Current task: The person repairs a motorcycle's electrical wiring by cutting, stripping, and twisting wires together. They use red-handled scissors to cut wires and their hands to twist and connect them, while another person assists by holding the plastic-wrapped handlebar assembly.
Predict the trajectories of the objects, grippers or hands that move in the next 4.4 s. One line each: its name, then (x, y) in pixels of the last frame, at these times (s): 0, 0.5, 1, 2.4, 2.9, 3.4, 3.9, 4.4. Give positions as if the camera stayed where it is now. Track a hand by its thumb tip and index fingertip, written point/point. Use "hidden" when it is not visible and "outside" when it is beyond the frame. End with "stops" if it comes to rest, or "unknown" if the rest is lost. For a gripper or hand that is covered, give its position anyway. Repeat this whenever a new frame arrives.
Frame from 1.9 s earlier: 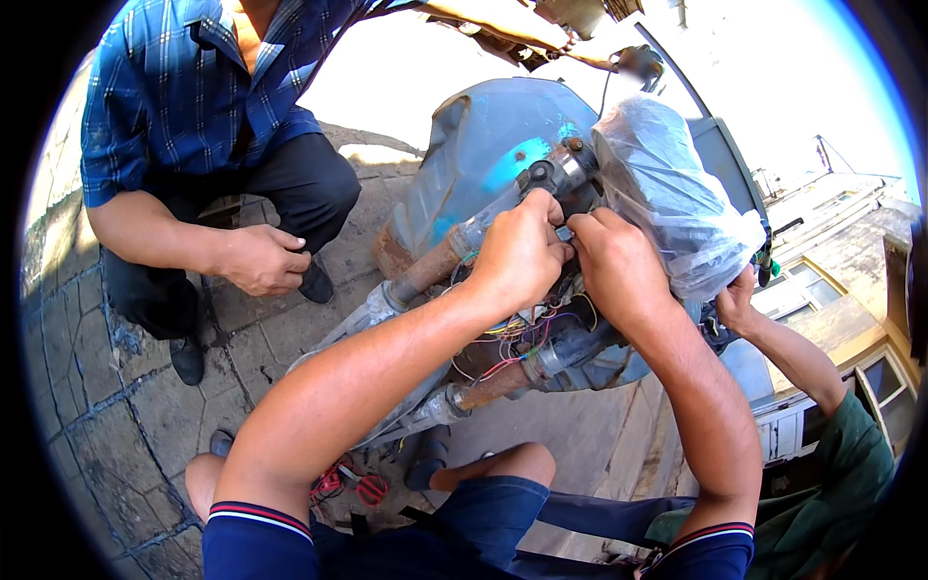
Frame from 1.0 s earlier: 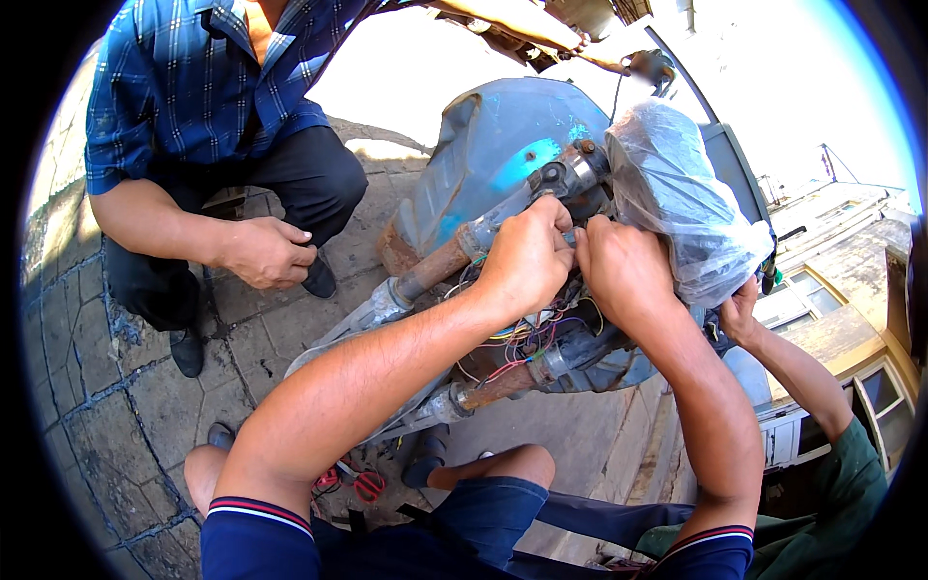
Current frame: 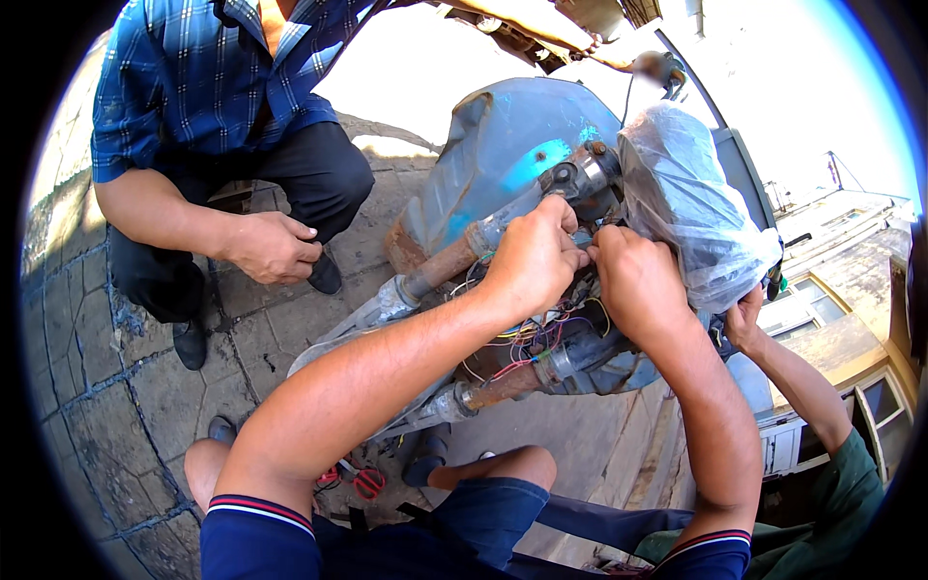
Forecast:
left hand: (576, 253)/(566, 233) (573, 253)/(567, 231) (573, 257)/(573, 234) (573, 260)/(572, 238) (566, 248)/(551, 251) (557, 238)/(543, 243) (560, 241)/(550, 243) (557, 236)/(542, 243)
right hand: (605, 256)/(610, 255) (594, 239)/(606, 256) (609, 263)/(612, 259) (601, 272)/(619, 267) (458, 487)/(454, 472) (410, 468)/(407, 456) (405, 462)/(401, 449) (406, 462)/(403, 448)

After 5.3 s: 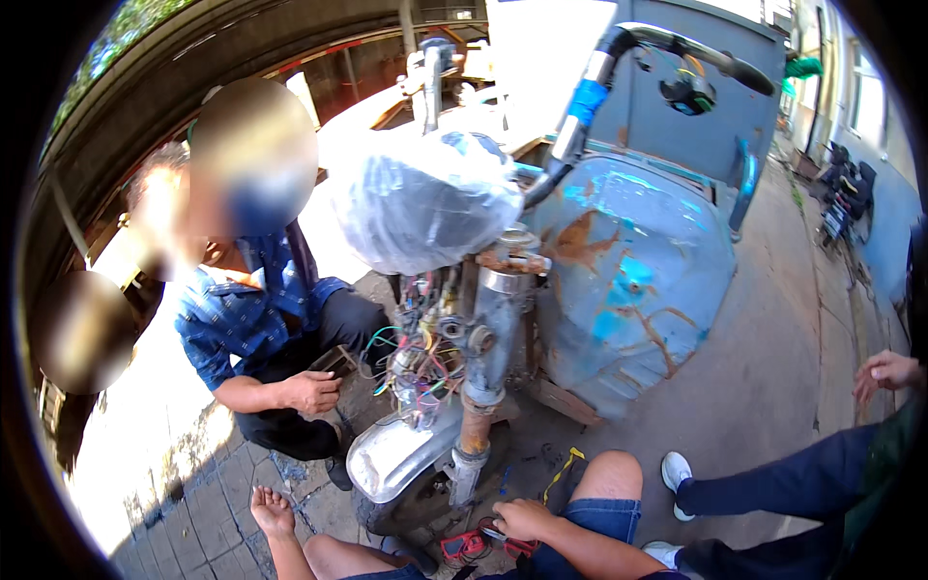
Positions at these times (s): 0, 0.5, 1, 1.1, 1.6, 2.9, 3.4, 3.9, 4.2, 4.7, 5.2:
left hand: (251, 486)/(258, 488) (279, 483)/(287, 488) (284, 535)/(292, 532) (289, 540)/(296, 536) (293, 565)/(298, 557) (346, 365)/(342, 343) (395, 300)/(395, 290) (389, 292)/(389, 295) (383, 293)/(388, 292) (385, 304)/(392, 295) (411, 304)/(408, 298)
right hand: (496, 524)/(499, 515) (501, 552)/(503, 545) (531, 546)/(533, 538) (536, 545)/(537, 536) (533, 551)/(533, 541) (495, 556)/(501, 551) (470, 541)/(473, 532) (473, 530)/(474, 522) (470, 531)/(472, 522) (485, 538)/(484, 528) (490, 537)/(488, 527)

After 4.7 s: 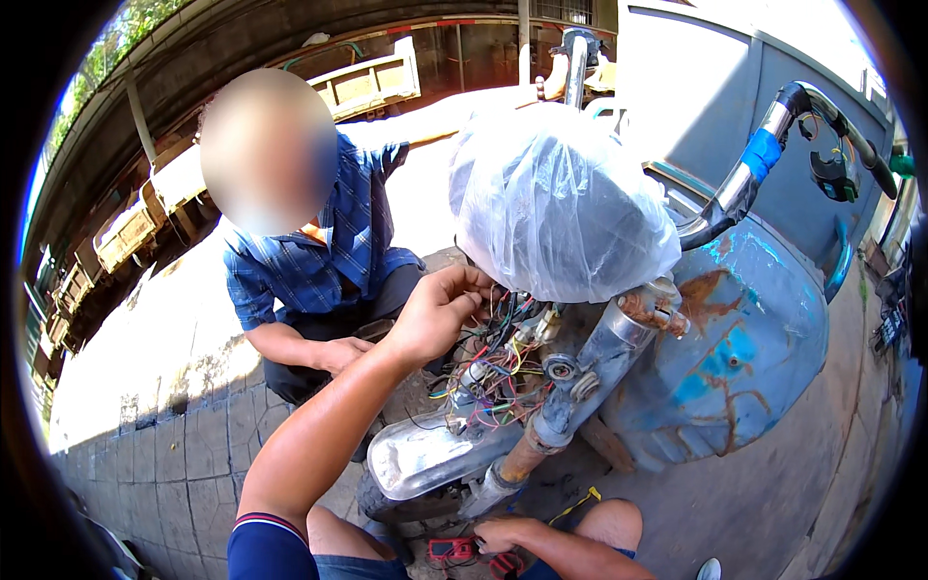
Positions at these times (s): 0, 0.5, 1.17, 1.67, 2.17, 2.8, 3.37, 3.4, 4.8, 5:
white connector with green wire: hidden hidden (468, 275) (464, 282) (454, 296) (478, 297) (473, 296) (472, 298) (479, 294) (486, 293)
left hand: (483, 300)/(492, 292) (510, 308)/(508, 300) (470, 273)/(461, 278) (457, 286)/(458, 270) (447, 313)/(452, 288) (465, 302)/(468, 290) (461, 304)/(463, 294) (460, 304)/(462, 295) (436, 326)/(443, 306) (440, 329)/(445, 308)
right hand: (483, 552)/(485, 542) (488, 553)/(488, 541) (485, 552)/(489, 540) (485, 553)/(490, 540) outside (607, 153)/(618, 168) (590, 143)/(598, 160) (594, 145)/(603, 163) (611, 145)/(613, 148) (623, 135)/(622, 140)

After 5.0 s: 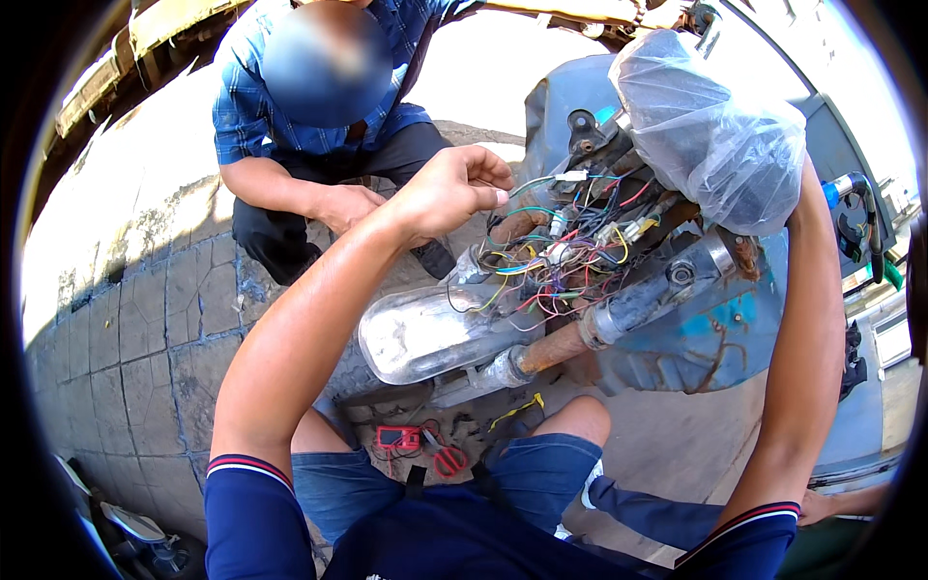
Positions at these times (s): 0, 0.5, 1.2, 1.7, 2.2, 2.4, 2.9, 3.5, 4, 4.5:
left hand: (503, 198)/(507, 177) (325, 234)/(329, 221) (313, 242)/(317, 231) (318, 273)/(320, 259) (328, 267)/(331, 254) (336, 261)/(339, 247) (376, 264)/(379, 249) (377, 271)/(378, 254) (379, 279)/(378, 259) (381, 277)/(382, 259)
right hand: (740, 114)/(727, 113) (747, 110)/(731, 110) (735, 120)/(721, 122) (825, 145)/(816, 152) (786, 121)/(779, 134) (771, 107)/(760, 114) (753, 92)/(741, 101) (700, 305)/(706, 290) (566, 307)/(574, 293) (581, 270)/(584, 272)

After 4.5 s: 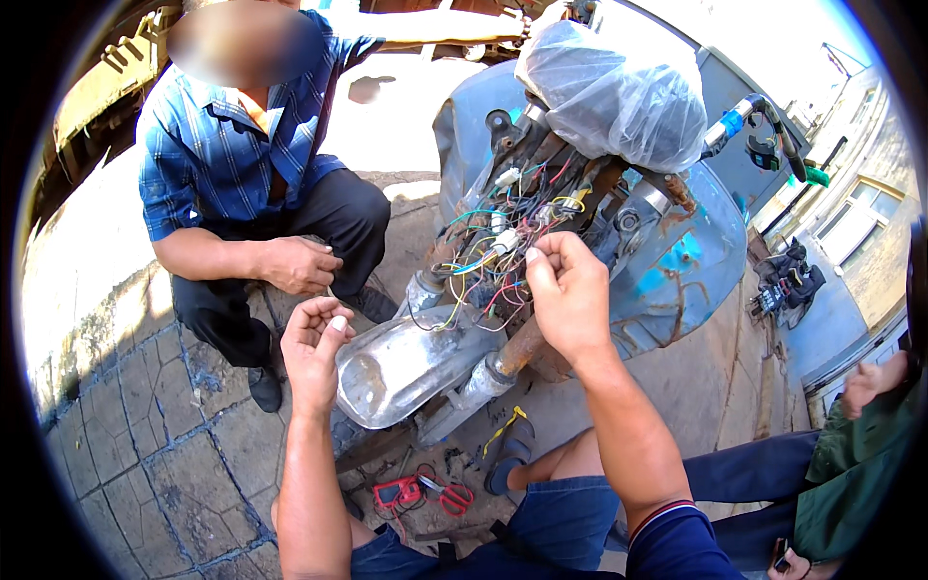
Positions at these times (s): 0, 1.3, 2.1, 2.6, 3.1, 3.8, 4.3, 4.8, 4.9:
multicolored wiring bundle: (508, 246) (521, 251) (511, 254) (509, 252) (542, 230) (523, 259) stops
thick red wire: hidden (583, 242) (594, 251) (589, 255) (605, 256) (626, 258) (625, 254) stops
left hand: (340, 319)/(336, 302) (425, 299)/(422, 266) (449, 195)/(453, 196) (443, 201)/(446, 201) (528, 236)/(517, 244) (523, 216)/(527, 206) (525, 219)/(520, 206) (531, 197)/(530, 194) (533, 198)/(532, 196)
right hand: (533, 254)/(535, 257) (585, 279)/(582, 268) (587, 288)/(583, 277) (582, 289)/(573, 274) (516, 300)/(521, 249) (612, 301)/(602, 284) unknown

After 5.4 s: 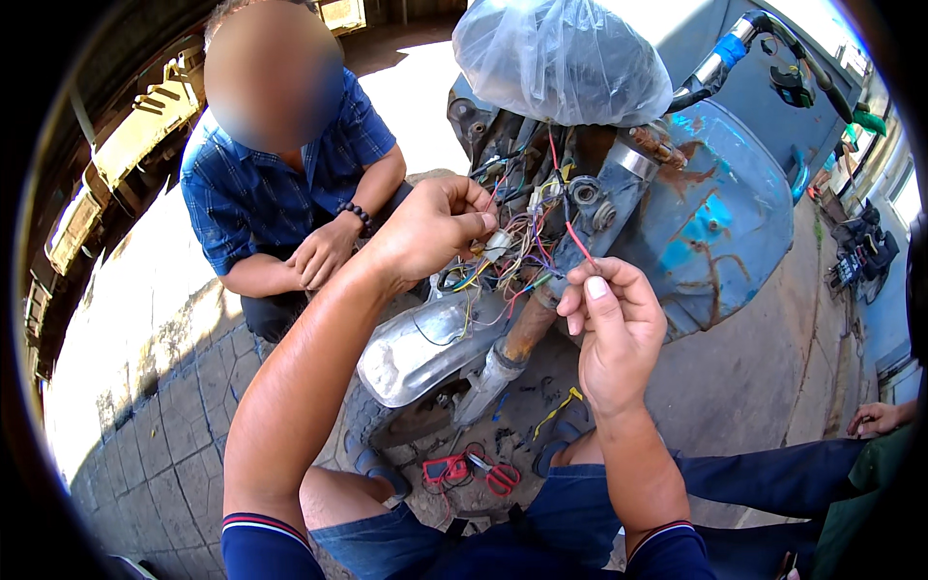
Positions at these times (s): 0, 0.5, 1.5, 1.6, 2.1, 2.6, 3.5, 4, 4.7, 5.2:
multicolored wiring bundle: (508, 246) (502, 248) (504, 249) (502, 248) (500, 250) (495, 237) (504, 241) (519, 227) (518, 224) (512, 219)
thick red wire: (577, 241) (584, 238) (580, 242) (510, 243) stops
left hand: (495, 219)/(492, 219) (482, 213)/(479, 209) (470, 300)/(476, 290) (468, 303)/(476, 290) (460, 320)/(467, 293) (438, 286)/(443, 253) (499, 228)/(493, 251) (501, 221)/(505, 241) (498, 223)/(502, 238) (510, 228)/(513, 239)
right hand: (598, 281)/(588, 264) (604, 278)/(595, 262) (600, 286)/(597, 265) (594, 296)/(602, 269) (450, 386)/(447, 337) (488, 372)/(486, 349) (482, 285)/(475, 288) (505, 259)/(477, 285) (502, 261)/(479, 283) (519, 248)/(494, 250)

